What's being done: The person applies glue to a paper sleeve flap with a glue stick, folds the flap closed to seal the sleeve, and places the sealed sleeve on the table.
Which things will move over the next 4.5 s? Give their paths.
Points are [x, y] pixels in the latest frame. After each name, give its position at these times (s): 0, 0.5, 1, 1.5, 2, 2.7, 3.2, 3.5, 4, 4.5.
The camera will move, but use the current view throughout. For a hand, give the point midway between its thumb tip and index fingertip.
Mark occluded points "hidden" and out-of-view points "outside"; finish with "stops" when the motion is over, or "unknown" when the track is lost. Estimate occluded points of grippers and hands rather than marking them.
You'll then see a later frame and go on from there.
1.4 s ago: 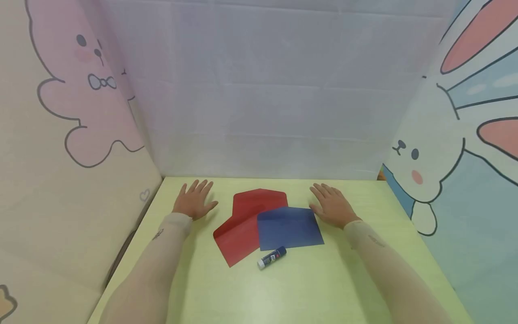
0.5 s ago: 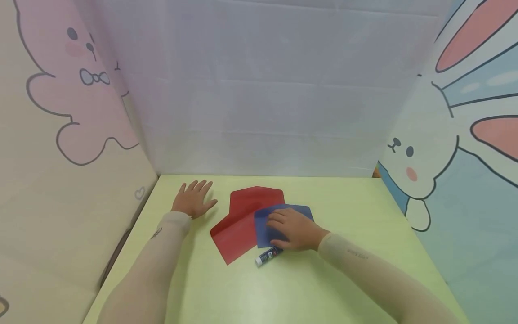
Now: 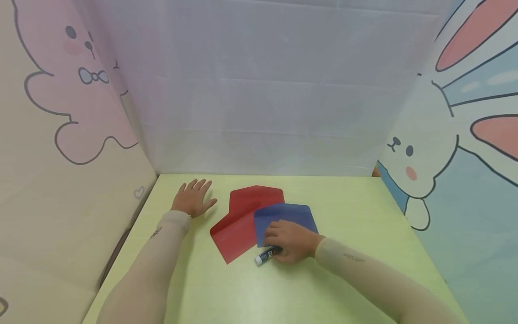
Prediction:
blue and white glue stick: [268, 256] [267, 257] [267, 257] [266, 246] [266, 233] [264, 217] [268, 211] [270, 208] [268, 209] [266, 212]
dark blue glue stick cap: hidden hidden hidden hidden hidden [254, 218] [256, 212] [258, 207] [256, 207] hidden
left hand: [212, 191] [211, 192] [213, 193] [215, 193] [217, 193] [226, 193] [249, 202] [258, 211] [258, 212] [256, 215]
right hand: [267, 252] [267, 255] [266, 256] [265, 247] [265, 237] [267, 222] [269, 215] [271, 212] [266, 212] [267, 219]

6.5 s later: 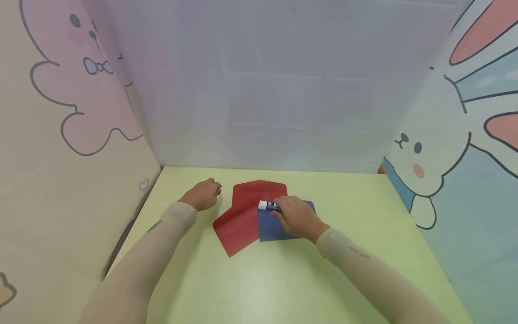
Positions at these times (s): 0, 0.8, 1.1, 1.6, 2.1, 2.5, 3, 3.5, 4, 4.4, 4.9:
blue and white glue stick: [271, 206] [274, 206] [279, 197] [278, 195] [276, 196] [276, 197] [277, 195] [278, 197] [277, 196] stops
dark blue glue stick cap: [219, 190] [209, 201] stops
left hand: [218, 193] [206, 203] [211, 199] [256, 207] [275, 210] [277, 213] [277, 209] [276, 212] [277, 211] [276, 210] [273, 211]
right hand: [272, 211] [274, 212] [276, 203] [273, 197] [271, 198] [271, 200] [272, 198] [273, 199] [271, 199] stops

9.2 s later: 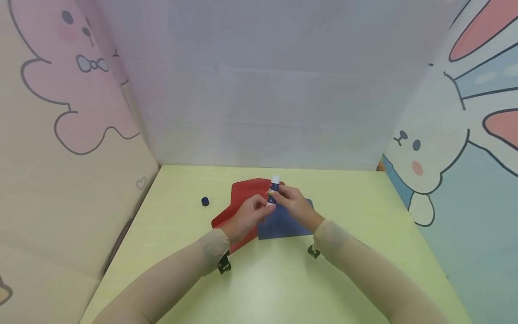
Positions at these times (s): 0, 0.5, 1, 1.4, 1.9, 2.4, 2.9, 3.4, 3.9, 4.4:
blue and white glue stick: [274, 191] [273, 192] [273, 192] [275, 192] [274, 191] [279, 189] [291, 183] [291, 195] [285, 203] [283, 205]
left hand: [272, 207] [272, 205] [272, 207] [272, 207] [274, 207] [275, 207] [268, 229] [266, 232] stops
right hand: [269, 194] [268, 194] [268, 195] [269, 194] [269, 195] [274, 190] [286, 184] [286, 196] [280, 206] [279, 208]

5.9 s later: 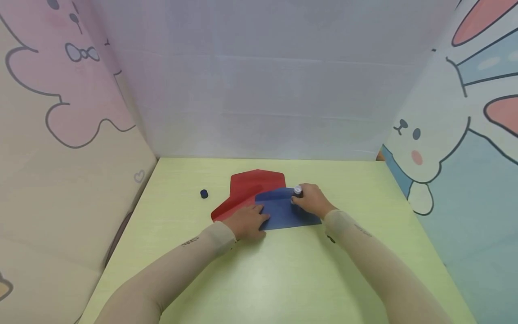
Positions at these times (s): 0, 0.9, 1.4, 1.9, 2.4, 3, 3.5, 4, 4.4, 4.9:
blue and white glue stick: [296, 195] [283, 197] [291, 195] [299, 193] [286, 193] [285, 197] [293, 196] [300, 191] [278, 193] [283, 197]
right hand: [292, 199] [280, 200] [288, 199] [295, 196] [282, 196] [281, 199] [290, 199] [297, 193] [275, 197] [282, 201]

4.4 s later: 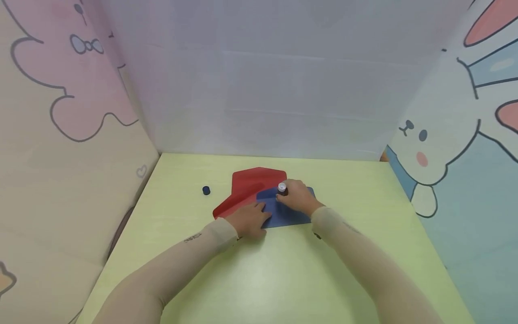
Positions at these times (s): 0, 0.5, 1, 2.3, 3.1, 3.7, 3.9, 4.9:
blue and white glue stick: [281, 192] [286, 196] [297, 195] [292, 196] [283, 194] [288, 193] [292, 193] [321, 188]
left hand: [268, 223] [268, 223] [268, 223] [266, 223] [267, 223] [267, 222] [267, 223] [278, 206]
right hand: [278, 196] [284, 200] [295, 198] [288, 198] [280, 198] [285, 198] [290, 198] [316, 187]

